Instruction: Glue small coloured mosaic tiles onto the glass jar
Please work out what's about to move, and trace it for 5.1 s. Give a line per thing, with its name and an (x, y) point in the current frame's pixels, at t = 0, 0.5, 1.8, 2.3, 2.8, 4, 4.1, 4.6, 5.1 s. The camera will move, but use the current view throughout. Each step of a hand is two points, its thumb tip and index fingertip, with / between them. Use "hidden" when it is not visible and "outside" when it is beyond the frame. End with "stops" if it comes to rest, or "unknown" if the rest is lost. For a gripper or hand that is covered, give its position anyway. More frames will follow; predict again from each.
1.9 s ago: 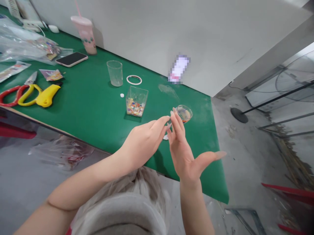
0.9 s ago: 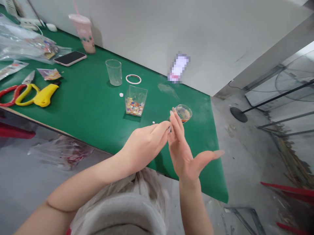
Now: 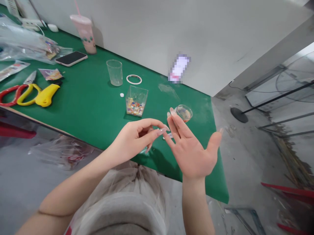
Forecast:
pink and white glue tube: (168, 136) (168, 136) (172, 137) (179, 134) (187, 128) (180, 131) stops
left hand: (160, 131)/(165, 131) (161, 130)/(153, 136) (159, 127)/(158, 131) (160, 132)/(160, 132) (161, 128)/(158, 132) (156, 128)/(167, 135) (156, 128)/(167, 135) (154, 127)/(166, 132) (154, 126)/(166, 132)
right hand: (220, 134)/(172, 113) (221, 133)/(172, 114) (171, 139)/(173, 137) (177, 136)/(177, 131) (190, 125)/(183, 128) (174, 126)/(171, 133) (174, 126)/(170, 132) (170, 128)/(170, 129) (169, 130)/(170, 133)

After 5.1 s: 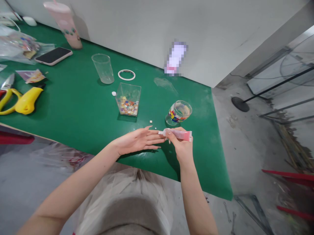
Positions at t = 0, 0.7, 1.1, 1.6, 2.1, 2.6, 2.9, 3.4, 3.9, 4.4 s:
pink and white glue tube: (178, 134) (178, 135) (178, 135) (178, 135) (175, 136) (172, 136) (171, 136) (168, 138) stops
left hand: (150, 127)/(163, 133) (150, 128)/(163, 134) (149, 128)/(163, 133) (150, 129)/(163, 133) (151, 130)/(163, 132) (154, 133)/(162, 133) (156, 133)/(160, 134) (157, 132)/(157, 135) stops
right hand: (166, 131)/(168, 133) (166, 131)/(168, 135) (166, 130)/(168, 135) (166, 131)/(168, 135) (164, 132)/(165, 134) (163, 131)/(163, 134) (162, 132)/(162, 135) (160, 133)/(161, 135) (160, 134)/(159, 138) (160, 134)/(159, 138)

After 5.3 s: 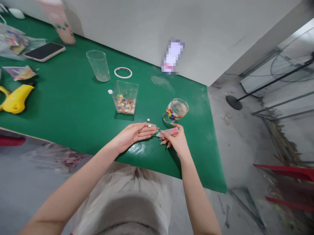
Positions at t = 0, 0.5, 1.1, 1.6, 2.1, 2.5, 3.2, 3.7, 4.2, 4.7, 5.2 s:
glass jar with mosaic tiles: (176, 111) (176, 111) (178, 111) (173, 121) (170, 120) stops
left hand: (147, 124)/(154, 127) (144, 121)/(153, 123) (142, 115)/(153, 118) (149, 112)/(164, 117) (149, 112)/(166, 119) (150, 113)/(167, 119) stops
right hand: (162, 130)/(172, 125) (172, 127)/(190, 113) (167, 122)/(172, 108) (168, 124)/(181, 107) (168, 125)/(178, 108) (168, 125)/(177, 109) (167, 124)/(176, 109) (168, 125)/(176, 108) (167, 124)/(177, 108) (166, 125)/(179, 108) (167, 124)/(180, 109)

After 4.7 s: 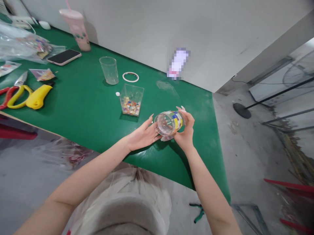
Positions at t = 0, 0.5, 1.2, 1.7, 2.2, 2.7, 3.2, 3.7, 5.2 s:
glass jar with mosaic tiles: (169, 123) (170, 122) (171, 121) (167, 122) (167, 121) (167, 121) (175, 117) (170, 121) (179, 116)
left hand: (153, 116)/(170, 119) (153, 117)/(170, 120) (154, 117)/(171, 121) (152, 116)/(167, 118) (152, 116)/(167, 118) (151, 115)/(167, 118) (145, 112)/(161, 115) (147, 112)/(167, 122) (157, 123)/(149, 123)

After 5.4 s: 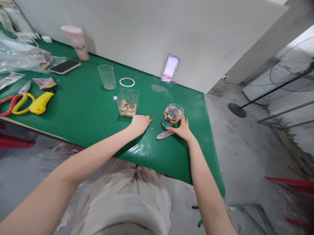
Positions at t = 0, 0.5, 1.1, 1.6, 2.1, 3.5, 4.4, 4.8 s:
pink and white glue tube: (165, 134) (165, 134) (165, 134) (165, 134) (166, 136) (171, 126) stops
left hand: (152, 121)/(147, 123) (151, 122)/(147, 126) (158, 133)/(153, 139) (154, 127)/(156, 135) (156, 133)/(157, 135) (148, 125)/(159, 131) (151, 129)/(160, 131) (150, 129)/(159, 131)
right hand: (166, 129)/(176, 114) (184, 123)/(200, 108) (180, 127)/(192, 112) (169, 136)/(173, 132) (166, 137)/(166, 136) (169, 122)/(164, 128) (163, 124)/(162, 137) (163, 124)/(162, 138)

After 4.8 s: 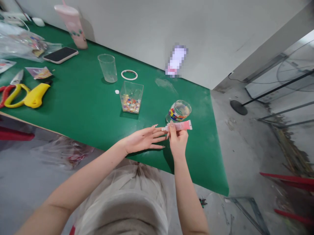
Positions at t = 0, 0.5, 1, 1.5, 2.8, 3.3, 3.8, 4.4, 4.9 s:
pink and white glue tube: (178, 127) (178, 127) (178, 127) (178, 127) (176, 128) (175, 128) (180, 128) (182, 131) (179, 133)
left hand: (157, 127)/(166, 129) (156, 126)/(167, 130) (155, 125)/(168, 130) (155, 125)/(168, 130) (157, 128)/(168, 131) (157, 129)/(167, 131) (156, 128)/(167, 131) (151, 119)/(166, 126) (151, 119)/(167, 126)
right hand: (170, 122)/(168, 136) (171, 122)/(168, 136) (171, 122)/(168, 136) (171, 123)/(168, 136) (168, 125)/(164, 128) (168, 125)/(166, 129) (173, 124)/(171, 129) (176, 128)/(182, 126) (180, 125)/(193, 117)

